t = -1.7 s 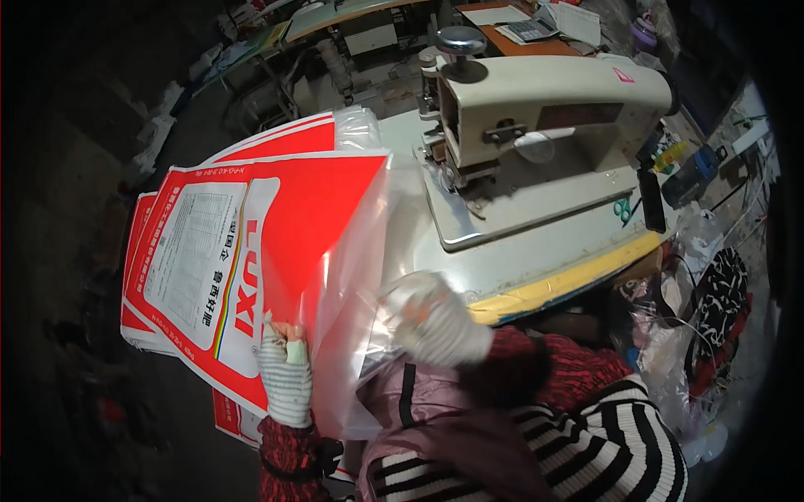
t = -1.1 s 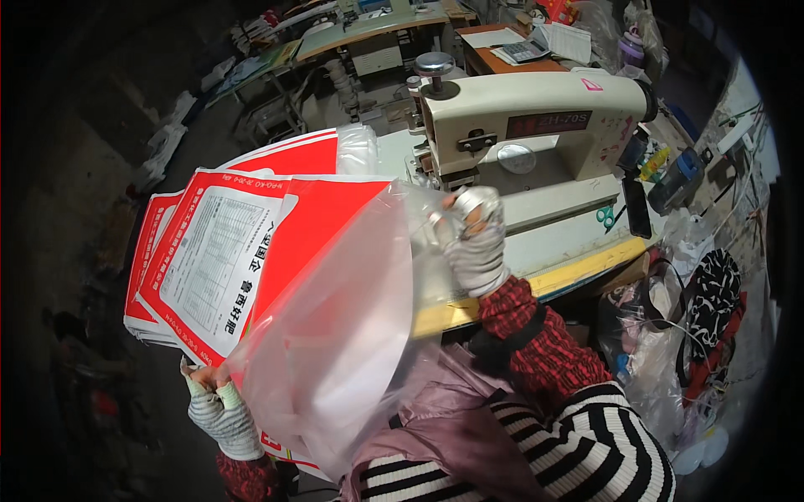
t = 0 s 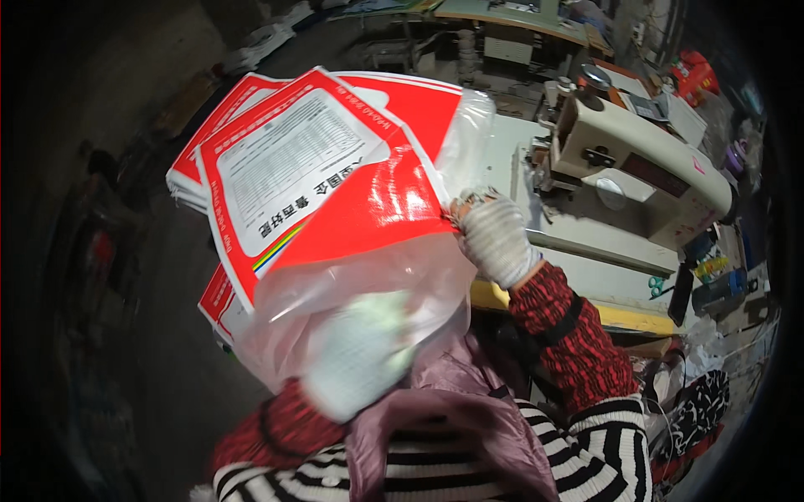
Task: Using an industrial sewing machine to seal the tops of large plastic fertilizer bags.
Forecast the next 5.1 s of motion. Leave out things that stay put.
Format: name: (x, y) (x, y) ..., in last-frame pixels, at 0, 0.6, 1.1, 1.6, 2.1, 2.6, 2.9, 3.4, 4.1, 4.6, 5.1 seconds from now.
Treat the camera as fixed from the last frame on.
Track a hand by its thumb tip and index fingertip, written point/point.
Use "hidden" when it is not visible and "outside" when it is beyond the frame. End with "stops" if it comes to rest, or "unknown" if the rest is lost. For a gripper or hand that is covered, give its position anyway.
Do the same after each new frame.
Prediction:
red and white LUXI fertilizer bag: (333, 216) (283, 217) (341, 174) (417, 182) (459, 214) (440, 177) (444, 168) (443, 186) (442, 184) (446, 171) (443, 179)
left hand: (405, 333)/(408, 305) (183, 300)/(193, 289) (221, 94)/(228, 105) (466, 116)/(481, 116) (509, 186)/(494, 182) (431, 265)/(431, 258) (407, 308)/(414, 305) (502, 331)/(498, 302) (485, 355)/(479, 350) (514, 367)/(507, 362) (501, 368)/(490, 363)
right hand: (460, 221)/(460, 218) (469, 287)/(451, 267) (478, 300)/(471, 289) (504, 320)/(493, 313) (527, 373)/(538, 343) (518, 291)/(514, 267) (524, 235)/(522, 226) (521, 256)/(523, 232) (504, 274)/(507, 261) (511, 271)/(522, 253) (512, 268)/(528, 237)

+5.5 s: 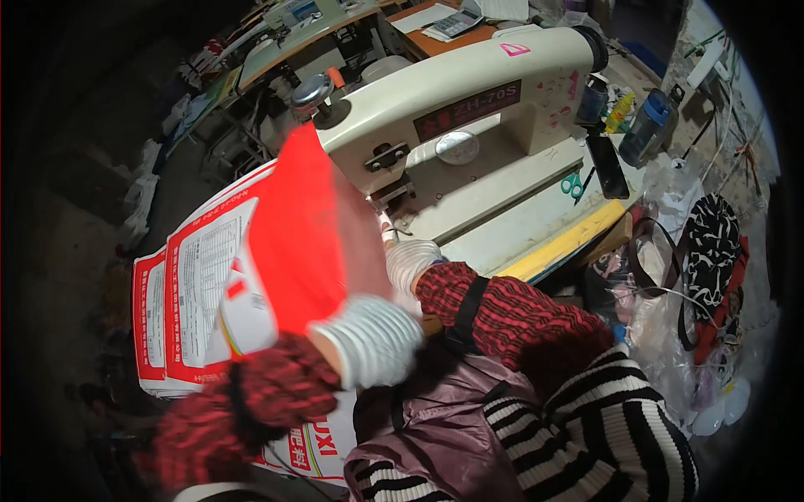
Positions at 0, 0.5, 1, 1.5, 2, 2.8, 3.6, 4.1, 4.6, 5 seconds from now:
red and white LUXI fertilizer bag: (279, 270) (289, 286) (293, 279) (290, 292) (294, 284) (259, 242) (226, 270) (172, 280) (263, 366) (266, 359)
left hand: (410, 356)/(411, 341) (356, 291)/(367, 279) (394, 334)/(401, 334) (384, 355)/(364, 333) (414, 328)/(411, 323) (409, 301)/(406, 293) (352, 335)/(339, 326) (103, 285)/(103, 273) (207, 433)/(202, 430) (227, 372)/(211, 363)
right hand: (401, 265)/(398, 232) (416, 299)/(408, 263) (409, 285)/(407, 246) (424, 360)/(416, 354) (428, 330)/(420, 324) (396, 274)/(408, 278) (318, 239)/(312, 233) (376, 308)/(369, 294) (366, 344)/(357, 332) (407, 300)/(422, 293)

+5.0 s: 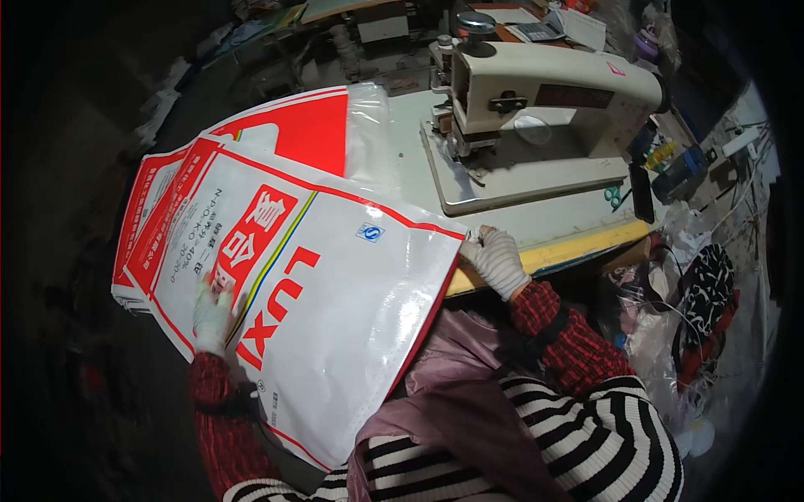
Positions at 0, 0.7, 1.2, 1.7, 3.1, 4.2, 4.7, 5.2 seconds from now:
red and white LUXI fertilizer bag: (289, 276) (276, 295) (231, 374) (270, 386) (251, 347) hidden hidden hidden
left hand: (227, 288)/(208, 275) (232, 362)/(209, 362) (331, 471)/(337, 476) (366, 474)/(364, 476) (360, 202)/(349, 195) (333, 201)/(322, 188) (423, 8)/outside unknown
right hand: (458, 247)/(470, 246) (474, 227)/(466, 227) (370, 325)/(375, 329) (353, 331)/(354, 331) (429, 246)/(428, 252) (606, 315)/(598, 311) (689, 171)/(683, 178) unknown

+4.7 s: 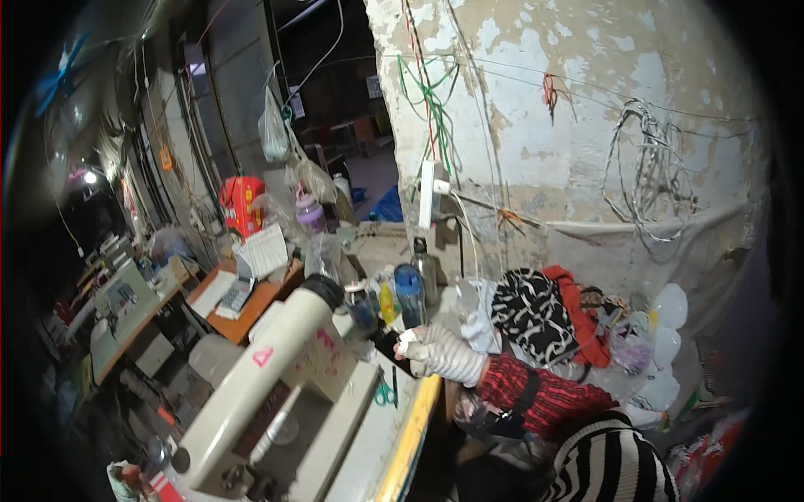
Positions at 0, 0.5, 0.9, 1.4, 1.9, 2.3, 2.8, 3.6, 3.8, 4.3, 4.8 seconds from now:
left hand: (135, 475)/(121, 458) (244, 40)/(249, 34) outside outside outside outside outside outside outside outside outside
right hand: (399, 346)/(402, 354) (524, 152)/(521, 155) (556, 92)/(552, 94) (560, 107)/(554, 101) (559, 110)/(555, 104) (561, 106)/(558, 105) (558, 101)/(554, 99) stops

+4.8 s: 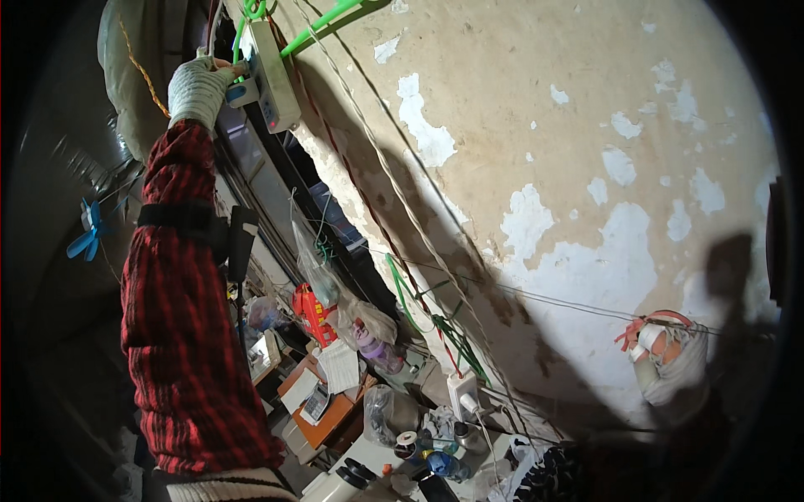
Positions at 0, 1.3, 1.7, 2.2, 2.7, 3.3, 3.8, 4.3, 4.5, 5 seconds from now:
small electrical plug with cord: (232, 69) hidden hidden hidden (82, 157) hidden hidden hidden hidden hidden
white power strip: (271, 75) hidden hidden hidden (97, 169) hidden hidden hidden hidden hidden
left hand: (243, 68)/(231, 73) outside unknown
right hand: (640, 348)/(641, 332) outside outside outside outside outside outside outside outside unknown

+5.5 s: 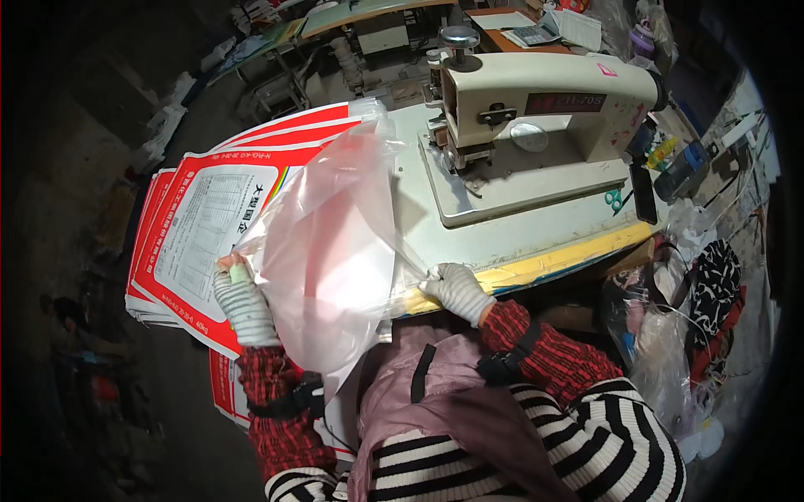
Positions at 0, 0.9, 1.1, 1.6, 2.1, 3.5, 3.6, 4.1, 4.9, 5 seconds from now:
red and white LUXI fertilizer bag: (258, 245) (283, 266) (274, 267) (265, 288) (263, 286) (266, 298) (279, 290) (324, 231) (340, 217) (337, 218)
left hand: (247, 256)/(253, 264) (247, 350)/(246, 351) (236, 366)/(237, 360) (230, 425)/(210, 407) (236, 376)/(217, 373) (163, 440)/(178, 436) (137, 390)/(156, 392) (382, 111)/(372, 119) (421, 170)/(418, 170) (420, 171)/(417, 171)
right hand: (419, 282)/(430, 280) (448, 187)/(459, 170) (402, 257)/(401, 256) (385, 218)/(383, 215) (436, 296)/(421, 292) (443, 307)/(430, 299) (446, 311)/(436, 303) (478, 320)/(462, 325) (490, 291)/(487, 285) (484, 278)/(481, 277)

